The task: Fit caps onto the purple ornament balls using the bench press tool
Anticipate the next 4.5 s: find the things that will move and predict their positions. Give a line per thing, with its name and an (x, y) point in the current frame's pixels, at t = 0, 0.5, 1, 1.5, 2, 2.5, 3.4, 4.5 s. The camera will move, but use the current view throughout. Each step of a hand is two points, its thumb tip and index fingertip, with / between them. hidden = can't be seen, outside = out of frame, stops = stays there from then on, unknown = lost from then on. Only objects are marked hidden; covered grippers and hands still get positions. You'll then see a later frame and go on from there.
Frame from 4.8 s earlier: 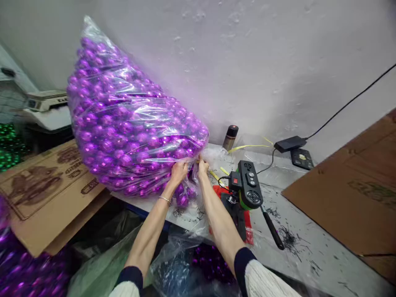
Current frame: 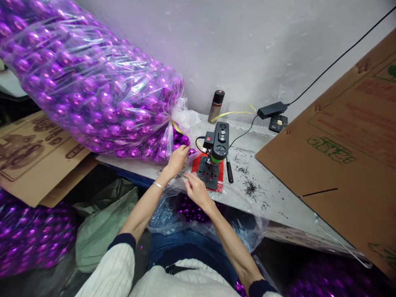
black bench press lever: (230, 172) (230, 172) (230, 172) (230, 172) (230, 172) (230, 172) (224, 181) (224, 182)
purple ornament ball: hidden (195, 159) (186, 176) (199, 184) (201, 171) (210, 171) stops
left hand: (187, 154)/(190, 151) (195, 163)/(191, 155) (181, 173)/(187, 173) (196, 183)/(196, 174) (204, 174)/(199, 167) (212, 177)/(207, 165) stops
right hand: (184, 182)/(181, 177) (196, 230)/(190, 228) (196, 219)/(190, 214) (206, 207)/(206, 193) (208, 209)/(205, 199) (228, 210)/(225, 198) (220, 179)/(216, 184) (221, 180)/(217, 185)

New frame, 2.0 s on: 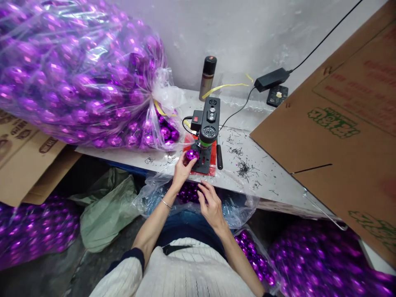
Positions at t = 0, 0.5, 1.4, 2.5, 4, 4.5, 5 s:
black bench press lever: (220, 157) (220, 157) (214, 166) stops
purple ornament ball: (192, 156) (201, 155) stops
left hand: (196, 158)/(190, 151) (204, 161)/(198, 149) stops
right hand: (200, 194)/(196, 184) (219, 193)/(216, 182) (210, 163)/(206, 169) stops

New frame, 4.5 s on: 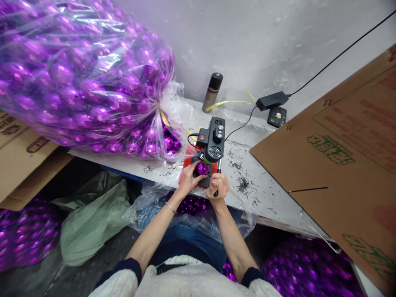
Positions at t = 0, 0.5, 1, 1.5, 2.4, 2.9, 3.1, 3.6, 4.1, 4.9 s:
black bench press lever: (217, 184) (218, 185) (228, 183) (224, 181) (221, 179) (223, 179) (224, 180) (229, 178) (225, 183) (219, 186)
purple ornament ball: hidden hidden hidden hidden (167, 146) (188, 165) (194, 165) (199, 166) (203, 168) (204, 169)
left hand: (205, 175)/(201, 161) (206, 175)/(201, 161) (207, 175)/(201, 161) (197, 218)/(194, 202) (166, 142)/(169, 140) (192, 166)/(189, 158) (199, 168)/(193, 158) (204, 173)/(197, 159) (205, 176)/(201, 162) (205, 176)/(201, 162)
right hand: (214, 182)/(209, 186) (214, 182)/(209, 187) (222, 174)/(215, 181) (220, 174)/(214, 182) (218, 175)/(212, 182) (219, 174)/(212, 181) (218, 174)/(213, 181) (223, 170)/(216, 177) (219, 176)/(213, 181) (214, 182)/(209, 185)

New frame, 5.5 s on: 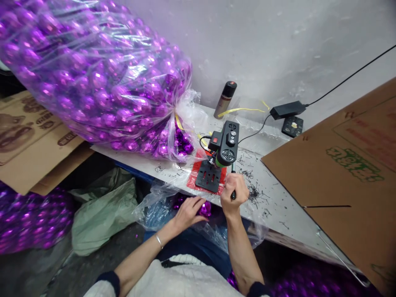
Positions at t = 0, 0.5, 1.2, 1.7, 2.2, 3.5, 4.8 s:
black bench press lever: (233, 188) (230, 188) (231, 187) (232, 188) (233, 188) (223, 191) (230, 188)
purple ornament ball: hidden hidden (186, 163) (207, 171) (211, 172) (211, 173) hidden
left hand: (208, 217)/(206, 195) (191, 149)/(189, 146) (181, 161)/(187, 160) (211, 178)/(205, 165) (215, 179)/(211, 165) (214, 179)/(210, 165) (189, 141)/(185, 138)
right hand: (231, 179)/(224, 186) (227, 182)/(220, 187) (226, 180)/(220, 185) (228, 179)/(222, 184) (228, 180)/(222, 184) (222, 187)/(217, 191) (227, 181)/(220, 186)

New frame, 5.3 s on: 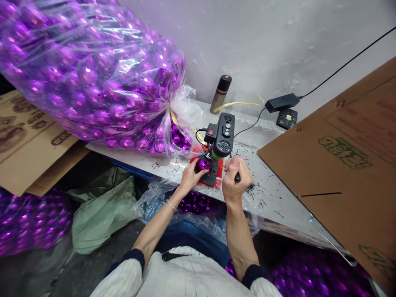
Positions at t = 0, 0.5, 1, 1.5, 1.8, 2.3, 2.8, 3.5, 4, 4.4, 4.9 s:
black bench press lever: (236, 172) (233, 177) (225, 182) (224, 182) (226, 182) (228, 179) (226, 180) (226, 180) (235, 175) stops
purple ornament ball: (203, 166) (209, 167) (209, 168) (209, 167) (209, 167) (204, 202) hidden hidden hidden hidden hidden
purple ornament ball: hidden hidden hidden hidden hidden hidden hidden (178, 154) (194, 164) (202, 163) (209, 167)
left hand: (207, 169)/(201, 158) (212, 174)/(206, 160) (210, 174)/(206, 160) (210, 173)/(206, 160) (212, 173)/(206, 160) (202, 210)/(205, 195) (186, 146)/(187, 142) (176, 153)/(175, 146) (193, 162)/(192, 160) (207, 167)/(200, 158) (212, 174)/(209, 160)
right hand: (233, 161)/(226, 172) (229, 168)/(221, 175) (221, 178)/(215, 181) (220, 180)/(215, 182) (225, 175)/(218, 180) (224, 173)/(218, 179) (223, 174)/(217, 180) (222, 174)/(216, 178) (230, 164)/(224, 175) stops

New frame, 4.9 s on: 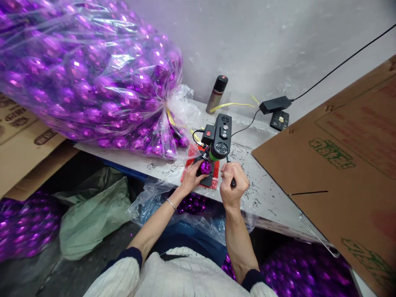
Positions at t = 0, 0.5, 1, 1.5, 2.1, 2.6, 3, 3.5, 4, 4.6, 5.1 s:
black bench press lever: (233, 177) (221, 183) (221, 184) (220, 184) (220, 184) (232, 177) (228, 180) (225, 180) (224, 181) (224, 181) (228, 178)
purple ornament ball: (205, 167) (205, 168) (205, 168) (206, 168) (205, 168) (205, 168) (200, 206) hidden hidden hidden hidden
purple ornament ball: hidden hidden hidden hidden hidden hidden hidden hidden hidden (182, 143) (193, 166)
left hand: (208, 175)/(205, 161) (207, 175)/(205, 161) (207, 174)/(204, 161) (207, 175)/(204, 161) (207, 175)/(205, 161) (208, 175)/(204, 160) (202, 214)/(201, 195) (187, 155)/(190, 155) (186, 144)/(184, 136) (188, 143)/(183, 140) (197, 168)/(193, 160)
right hand: (227, 168)/(220, 176) (219, 178)/(212, 182) (218, 180)/(212, 183) (218, 180)/(212, 183) (218, 180)/(212, 184) (228, 168)/(220, 175) (224, 172)/(217, 180) (222, 173)/(215, 179) (221, 174)/(214, 178) (221, 174)/(214, 180) (224, 170)/(218, 176)

